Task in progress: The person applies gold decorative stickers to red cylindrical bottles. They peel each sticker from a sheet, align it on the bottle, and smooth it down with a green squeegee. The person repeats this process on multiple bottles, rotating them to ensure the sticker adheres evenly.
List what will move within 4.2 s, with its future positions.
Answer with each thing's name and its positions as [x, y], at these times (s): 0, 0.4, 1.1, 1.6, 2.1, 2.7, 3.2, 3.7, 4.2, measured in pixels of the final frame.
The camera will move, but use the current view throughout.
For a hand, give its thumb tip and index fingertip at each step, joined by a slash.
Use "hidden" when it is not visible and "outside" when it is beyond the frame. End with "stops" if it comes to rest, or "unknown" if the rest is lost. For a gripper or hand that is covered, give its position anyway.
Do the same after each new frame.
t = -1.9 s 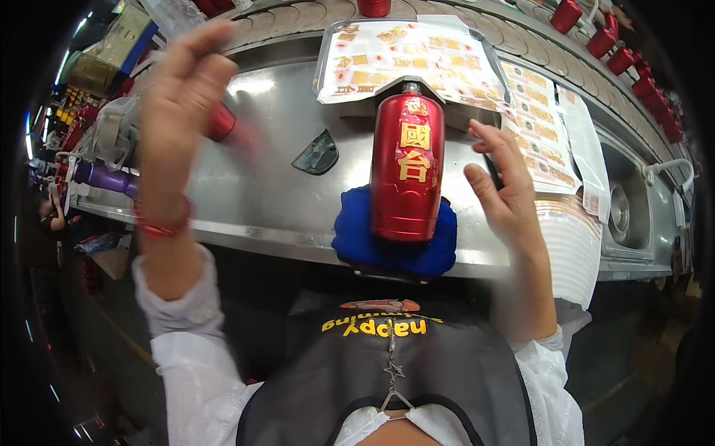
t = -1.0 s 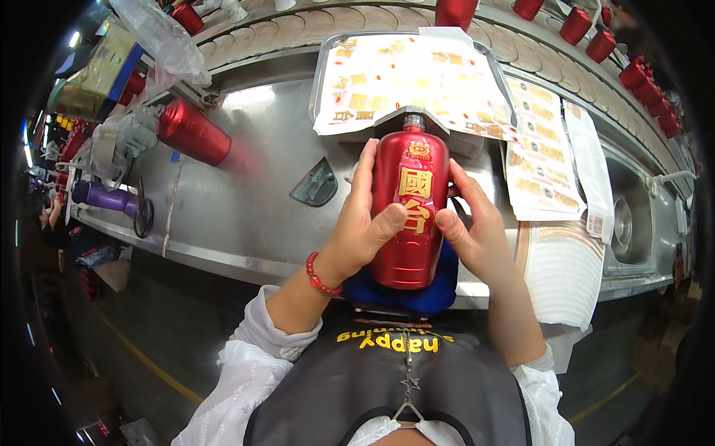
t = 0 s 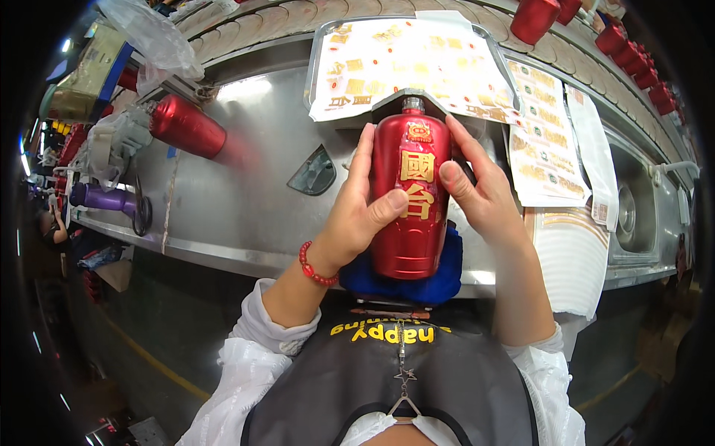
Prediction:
green squeegee: [466, 173] [463, 185] [458, 196] [457, 197] [457, 197] [457, 195] [457, 197] [457, 196] [442, 144]
left hand: [404, 189]/[373, 129] [405, 192]/[373, 129] [390, 132]/[393, 115] [401, 129]/[393, 111] [398, 119]/[403, 117] [405, 122]/[400, 117] [408, 137]/[406, 112] [417, 138]/[424, 105] [380, 196]/[388, 155]
right hand: [437, 170]/[447, 124] [438, 190]/[451, 132] [425, 208]/[453, 136] [424, 209]/[453, 137] [424, 210]/[451, 136] [425, 209]/[453, 135] [423, 209]/[452, 135] [424, 210]/[453, 135] [436, 116]/[440, 102]

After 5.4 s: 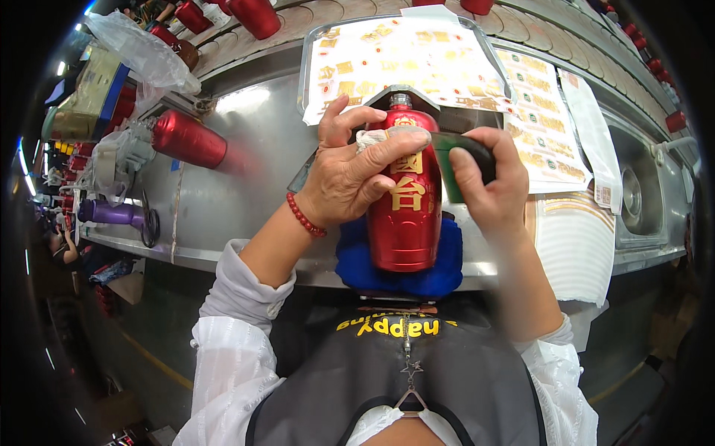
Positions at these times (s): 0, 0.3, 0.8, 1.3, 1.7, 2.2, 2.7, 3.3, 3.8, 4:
red bottle with gold characters: [404, 190] [403, 187] [400, 178] [407, 181] [396, 189] [387, 205] [398, 190] [407, 198] stops
green squeegee: [461, 164] [435, 235] [389, 219] [448, 167] hidden hidden hidden [590, 196] [503, 225] [503, 224]
gold dragon sticker with green seal: hidden hidden hidden hidden [535, 65] [518, 64] [518, 48] [431, 239] [414, 227] [414, 228]
left hand: [400, 187]/[423, 138] [398, 190]/[419, 140] [406, 262]/[362, 184] [410, 262]/[363, 182] [403, 262]/[360, 188] [399, 270]/[353, 194] [394, 277]/[355, 185] [385, 238]/[382, 240] [378, 230]/[371, 226] [377, 228]/[369, 226]
right hand: [449, 159]/[460, 146] [434, 254]/[435, 241] [412, 225]/[410, 212] [434, 189]/[437, 176] [552, 97]/[543, 84] [539, 67]/[550, 63] [539, 36]/[547, 36] [529, 208]/[556, 194] [476, 221]/[489, 228] [475, 221]/[486, 227]

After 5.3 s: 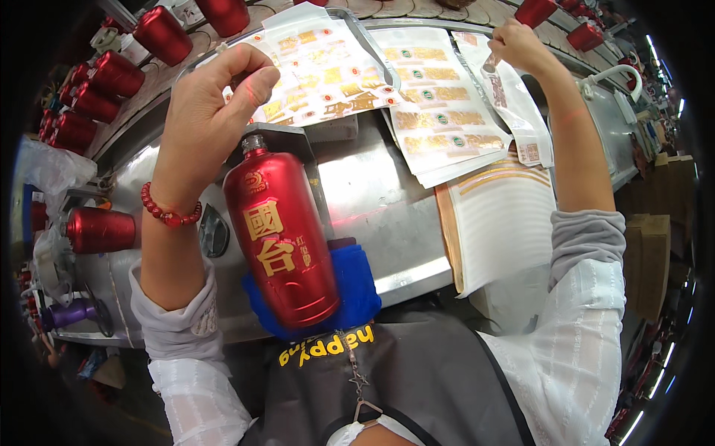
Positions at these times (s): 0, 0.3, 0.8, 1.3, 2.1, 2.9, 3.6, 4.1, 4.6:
red bottle with gold characters: [281, 236] [281, 236] [281, 236] [281, 236] [281, 236] [281, 236] [281, 236] [272, 255] [273, 253]
green squeegee: hidden hidden hidden hidden [411, 242] [406, 236] [385, 259] [370, 276] [370, 275]
gold dragon sticker with green seal: [490, 65] [451, 82] [288, 274] [233, 371] [307, 275] [307, 270] stops
left hand: [270, 74]/[266, 77] [409, 111]/[364, 61] [252, 280]/[287, 186] [315, 301]/[240, 249] [266, 277]/[271, 283] [266, 271]/[269, 282] [264, 271]/[244, 243] [289, 290]/[244, 226] [294, 292]/[244, 226]
right hand: [491, 42]/[500, 45] [473, 14]/[499, 26] [238, 192]/[513, 144] [123, 411]/outside [374, 246]/[391, 249] [369, 238]/[384, 243] [370, 248]/[358, 215] [348, 302]/[326, 278] [347, 301]/[325, 282]

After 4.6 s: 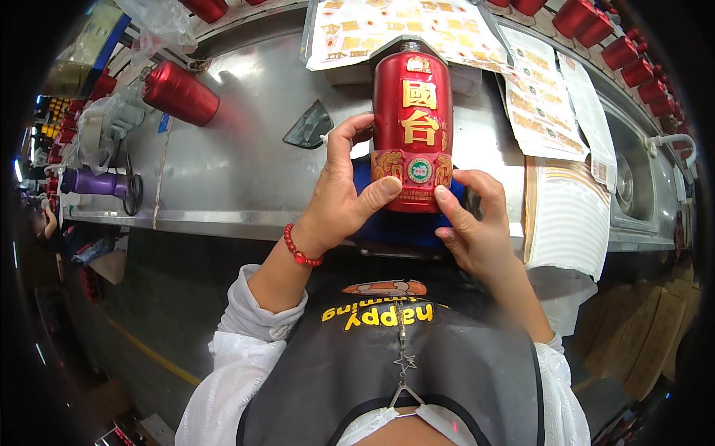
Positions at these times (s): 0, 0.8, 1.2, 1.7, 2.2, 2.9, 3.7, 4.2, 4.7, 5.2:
green squeegee: [471, 202] [466, 208] [462, 204] [468, 204] [460, 189] [465, 197] [470, 206] [463, 196] [463, 181] [451, 178]
left hand: [404, 185]/[368, 117] [406, 213]/[389, 132] [418, 215]/[389, 150] [413, 220]/[373, 159] [413, 214]/[371, 139] [417, 213]/[367, 132] [394, 172]/[375, 117] [419, 156]/[424, 141] [399, 154]/[406, 130] [409, 156]/[379, 103]
right hand: [434, 228]/[432, 191] [460, 203]/[463, 188] [460, 188]/[466, 178] [469, 187]/[471, 181] [449, 204]/[426, 170] [494, 190]/[495, 151] [472, 189]/[467, 173] [467, 174]/[460, 156] [434, 171]/[442, 167] [437, 163]/[450, 165]

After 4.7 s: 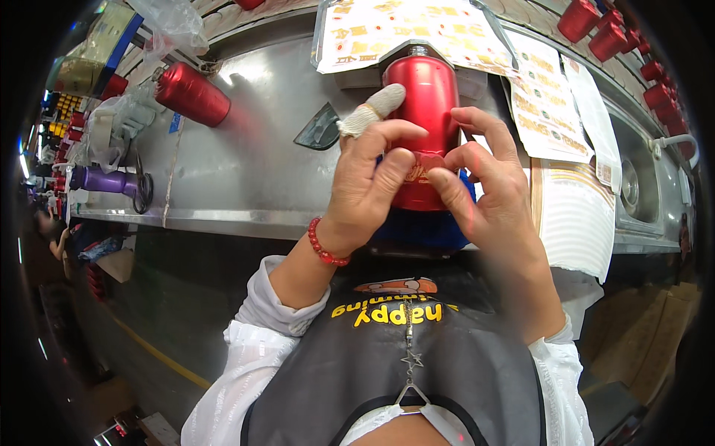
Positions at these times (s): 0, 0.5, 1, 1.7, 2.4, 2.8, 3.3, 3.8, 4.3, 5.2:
green squeegee: [469, 181] [457, 177] [446, 174] [435, 214] [452, 171] [471, 189] [476, 178] [443, 173] [495, 173] [472, 184]
left hand: [407, 154]/[413, 131] [416, 156]/[387, 105] [419, 217]/[392, 156] [420, 208]/[377, 127] [425, 211]/[378, 121] [425, 210]/[378, 122] [420, 209]/[375, 119] [423, 204]/[382, 119] [425, 209]/[377, 131] [424, 238]/[460, 194]
right hand: [441, 171]/[449, 167] [444, 163]/[457, 165] [451, 152]/[456, 130] [446, 198]/[447, 185] [462, 185]/[455, 164] [464, 187]/[467, 174] [480, 157]/[476, 138] [444, 151]/[441, 120] [497, 152]/[492, 141] [475, 164]/[470, 156]

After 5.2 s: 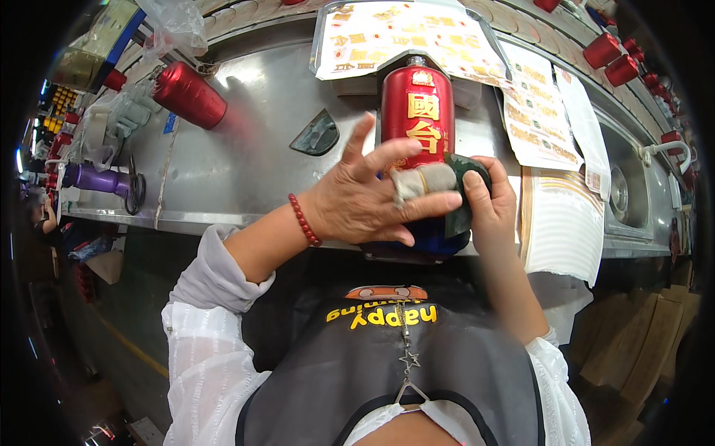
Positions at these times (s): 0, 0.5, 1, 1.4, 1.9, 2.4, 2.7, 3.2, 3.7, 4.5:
red bottle with gold characters: [417, 134] [414, 140] [413, 146] [411, 142] [396, 134] [389, 132] [386, 132] [388, 132] [387, 131] [410, 137]
gold dragon sticker with green seal: [419, 177] [416, 179] [415, 184] [416, 182] [395, 161] [389, 158] [387, 159] [388, 159] [388, 158] [416, 170]
thin gold sticker strip: hidden hidden hidden hidden [557, 181] [557, 181] [557, 181] [560, 186] [567, 192] [552, 215]
left hand: [417, 244]/[453, 201] [392, 252]/[399, 197] [416, 143]/[438, 104] [422, 190]/[438, 146] [403, 215]/[381, 149] [393, 206]/[376, 142] [394, 205]/[371, 142] [396, 207]/[369, 142] [394, 205]/[366, 143] [410, 217]/[387, 150]
right hand: [468, 172]/[463, 164] [463, 174]/[461, 168] [462, 179]/[462, 173] [470, 182]/[467, 175] [577, 205]/[570, 187] [564, 191]/[563, 181] [562, 190]/[562, 181] [567, 201]/[570, 196] [568, 209]/[570, 207] [560, 210]/[562, 217]

